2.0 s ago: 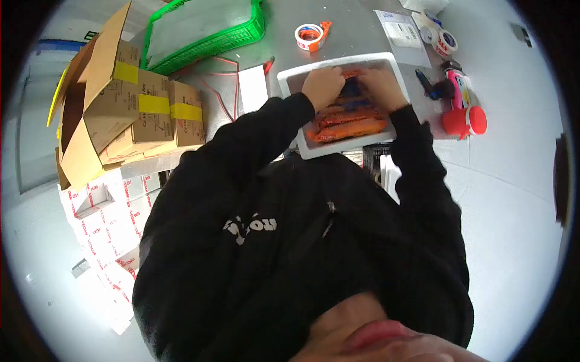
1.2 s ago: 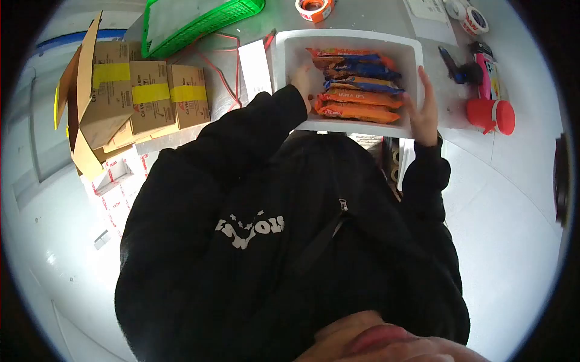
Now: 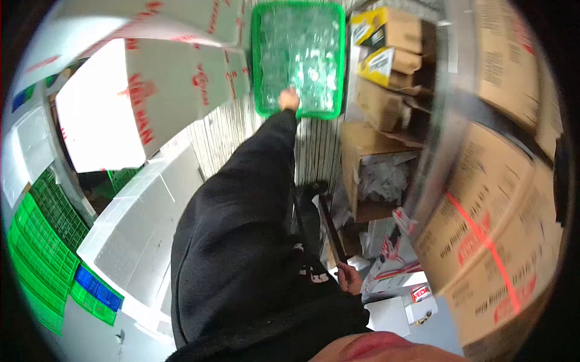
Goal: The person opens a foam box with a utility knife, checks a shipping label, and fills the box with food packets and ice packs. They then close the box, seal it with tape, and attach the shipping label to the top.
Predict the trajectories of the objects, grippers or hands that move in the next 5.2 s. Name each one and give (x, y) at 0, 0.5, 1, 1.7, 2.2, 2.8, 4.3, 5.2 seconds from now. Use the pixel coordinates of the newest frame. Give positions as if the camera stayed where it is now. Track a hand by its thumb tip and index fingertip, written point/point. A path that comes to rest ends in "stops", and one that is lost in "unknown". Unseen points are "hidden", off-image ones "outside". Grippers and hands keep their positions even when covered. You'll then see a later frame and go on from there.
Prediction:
clear plastic air cushion: hidden (309, 62) (386, 305) outside (395, 358) (387, 339) (388, 328) (388, 328)
white ice pack: hidden hidden hidden hidden hidden hidden (466, 329) (379, 355)
left hand: (293, 87)/(292, 95) (312, 53)/(311, 57) (350, 311)/(352, 308) outside outside/(397, 356) (381, 342)/(393, 338) (475, 323)/(485, 307) (434, 339)/(443, 343)
right hand: (340, 272)/(340, 266) (330, 248)/(330, 245) (394, 316)/(391, 288) (397, 342)/(397, 333) (387, 353)/(390, 347) (379, 336)/(385, 334) (429, 354)/(441, 332) (373, 349)/(369, 353)

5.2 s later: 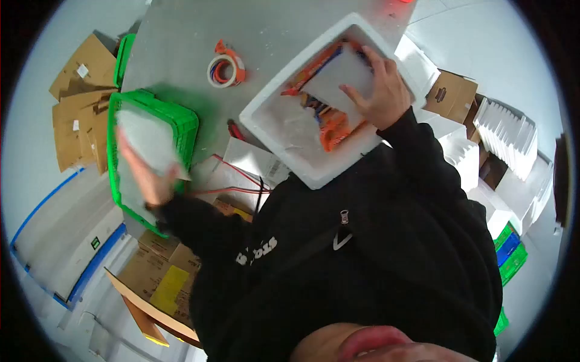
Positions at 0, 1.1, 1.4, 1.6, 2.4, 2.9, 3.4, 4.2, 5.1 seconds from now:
white foam box: (328, 101) (328, 101) (328, 101) (328, 101) (328, 101) (316, 144) (322, 124) stops
white foam box lid: hidden (544, 138) (403, 94) (314, 79) (341, 125) (320, 124) (332, 129) stops
orange tape dispenser with tape roll: (226, 69) (226, 69) (226, 69) (226, 69) (226, 69) (218, 67) (291, 83) (425, 174) (384, 129)
white ice pack: (341, 80) (437, 105) hidden hidden hidden hidden hidden hidden hidden
white ice pack: (150, 145) (415, 145) hidden hidden hidden hidden hidden hidden hidden
left hand: (178, 158)/(124, 127) (400, 180)/(344, 163) (314, 133)/(236, 96) (235, 92)/(215, 99) (279, 149)/(259, 147) (244, 61)/(228, 65) (345, 164)/(326, 146) (189, 80)/(189, 85) (418, 150)/(402, 144)
right hand: (349, 85)/(370, 50) (550, 176)/(552, 170) (499, 106)/(491, 92) (423, 17)/outside (334, 68)/(334, 51) (283, 58)/(272, 33) (327, 163)/(345, 70) (432, 196)/(433, 172) (394, 155)/(387, 138)

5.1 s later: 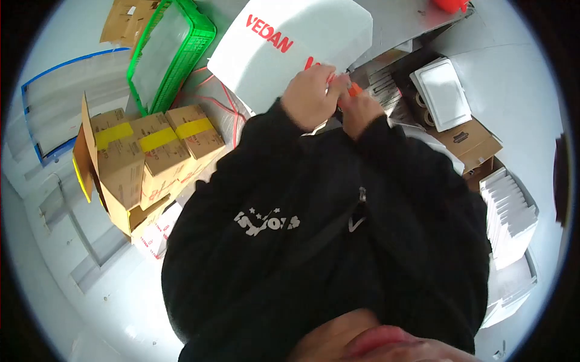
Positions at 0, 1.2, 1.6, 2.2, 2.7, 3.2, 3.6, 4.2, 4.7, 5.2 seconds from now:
white foam box: (290, 59) (290, 59) (290, 59) (290, 59) (290, 59) (290, 59) (290, 59) (292, 43) (335, 19) (339, 36)
white foam box lid: (290, 50) (290, 50) (290, 50) (290, 50) (290, 50) (290, 50) (290, 50) (277, 34) (330, 8) (326, 18)
orange tape dispenser with tape roll: (353, 91) (308, 85) (319, 104) (361, 119) (370, 110) (394, 90) (416, 106) (396, 88) (400, 80) (324, 129)
left hand: (344, 79)/(336, 76) (224, 43)/(257, 59) outside/(188, 3) (219, 16)/(220, 16) (348, 96)/(339, 96) (366, 33)/(368, 38) outside (274, 95)/(295, 60) (348, 66)/(368, 15) (351, 145)/(342, 144)
right hand: (347, 111)/(346, 93) (316, 112)/(286, 69) (319, 135)/(298, 85) (359, 135)/(356, 113) (383, 128)/(375, 107) (411, 120)/(418, 78) (442, 99)/(424, 65) (426, 79)/(408, 60) (430, 79)/(421, 57) (336, 147)/(339, 114)

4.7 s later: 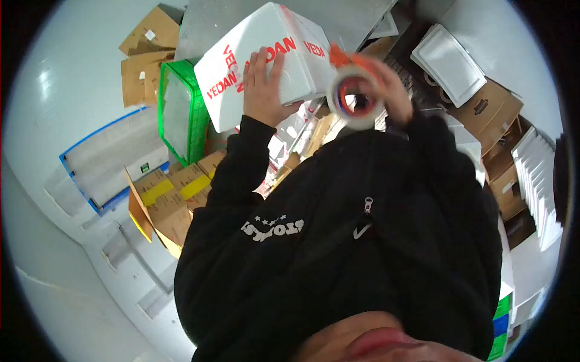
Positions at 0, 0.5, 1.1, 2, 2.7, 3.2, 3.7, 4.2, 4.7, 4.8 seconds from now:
white foam box: (267, 68) (270, 86) (259, 87) (269, 73) (250, 80) (237, 84) (264, 68) (273, 57) (223, 90) (223, 90)
white foam box lid: (254, 65) (252, 79) (234, 90) (255, 69) (242, 71) (228, 74) (263, 53) (272, 54) (222, 88) (222, 88)
orange tape dispenser with tape roll: (355, 91) (308, 158) (271, 135) (255, 125) (251, 109) (232, 41) (232, 55) stops
shipping label with barcode: (246, 155) (246, 155) (246, 155) (246, 155) (246, 155) (246, 155) (258, 145) (267, 138) (267, 142) (245, 141)
white packing slip sticker: (239, 119) (239, 119) (239, 119) (239, 119) (239, 119) (240, 119) (240, 119) (240, 118) (243, 117) (222, 120)
left hand: (297, 102)/(282, 55) (313, 175)/(309, 174) (283, 148)/(269, 147) (258, 145)/(249, 136) (254, 130)/(245, 115) (227, 46)/(226, 40) (213, 43)/(225, 35) (250, 132)/(246, 140) (254, 131)/(245, 136) (231, 132)/(224, 133)
right hand: (363, 86)/(353, 63) (314, 174)/(314, 142) (259, 40)/(262, 19) (226, 12)/outside (198, 67)/(207, 58) (191, 68)/(181, 48) (350, 48)/(373, 33) (265, 1)/outside (211, 40)/(198, 14) (200, 66)/(190, 45)

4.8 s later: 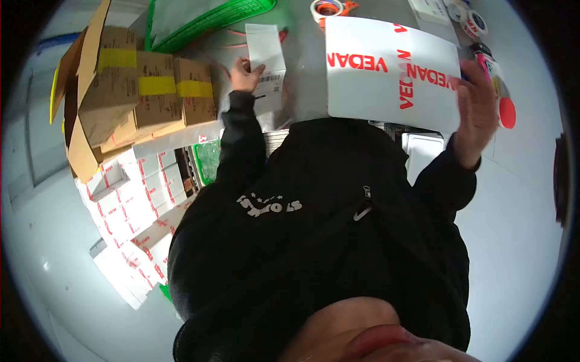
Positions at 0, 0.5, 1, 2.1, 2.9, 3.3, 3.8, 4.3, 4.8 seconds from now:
shipping label with barcode: (268, 89) (319, 82) (414, 57) (372, 71) (376, 66) stops
white packing slip sticker: (264, 45) (375, 30) (467, 116) (481, 204) (470, 147) (435, 110) (457, 122) (471, 146) (451, 52)
white label backing paper: hidden hidden (453, 101) (479, 188) (430, 146) (416, 128) (443, 130) (456, 146) (417, 253)
left hand: (263, 66)/(252, 59) (345, 25)/outside (406, 90)/(404, 80) (373, 45)/(387, 25) (424, 117)/(436, 98) (408, 93)/(420, 89) (448, 108)/(464, 97) (478, 110)/(514, 93) (462, 54)/(471, 31)
right hand: (459, 87)/(470, 67) (397, 64)/(373, 59) (434, 95)/(437, 88) (466, 192)/(464, 188) (419, 162)/(419, 161) (477, 171)/(479, 158) (470, 161)/(468, 159) (495, 192)/(491, 174) (467, 243)/(466, 226)

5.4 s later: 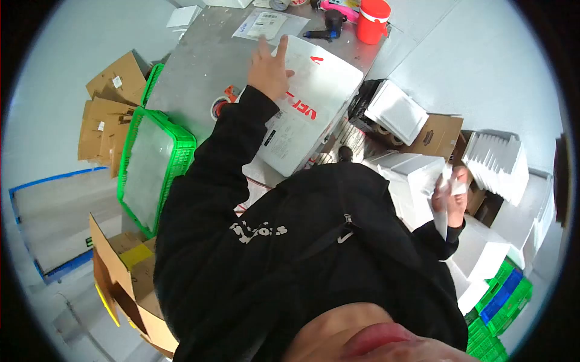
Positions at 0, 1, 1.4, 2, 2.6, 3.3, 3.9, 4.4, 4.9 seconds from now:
white foam box: (306, 105) (295, 115) (306, 258) (324, 355) (336, 349) hidden hidden hidden hidden
white foam box lid: (302, 102) (289, 117) (306, 272) (322, 359) (333, 352) hidden hidden hidden hidden
shipping label with barcode: (279, 138) (269, 138) (309, 302) outside hidden hidden hidden hidden hidden
white packing slip sticker: (308, 77) (302, 79) (301, 255) outside hidden hidden hidden hidden hidden
empty white foam box: hidden hidden hidden hidden hidden (430, 215) (437, 196) (445, 197) (491, 216)
left hand: (291, 69)/(282, 41) (243, 153)/(249, 144) (300, 319)/(292, 311) outside (374, 312)/(373, 311) (469, 211)/(477, 204) (443, 161)/(447, 157) (444, 162)/(445, 159) (487, 162)/(489, 179)
right hand: (446, 188)/(451, 172) (297, 61)/(285, 78) (279, 230)/(286, 235) outside (271, 247)/(274, 248) (339, 277)/(339, 274) (418, 216)/(441, 221) (426, 218)/(456, 217) (468, 232)/(496, 238)

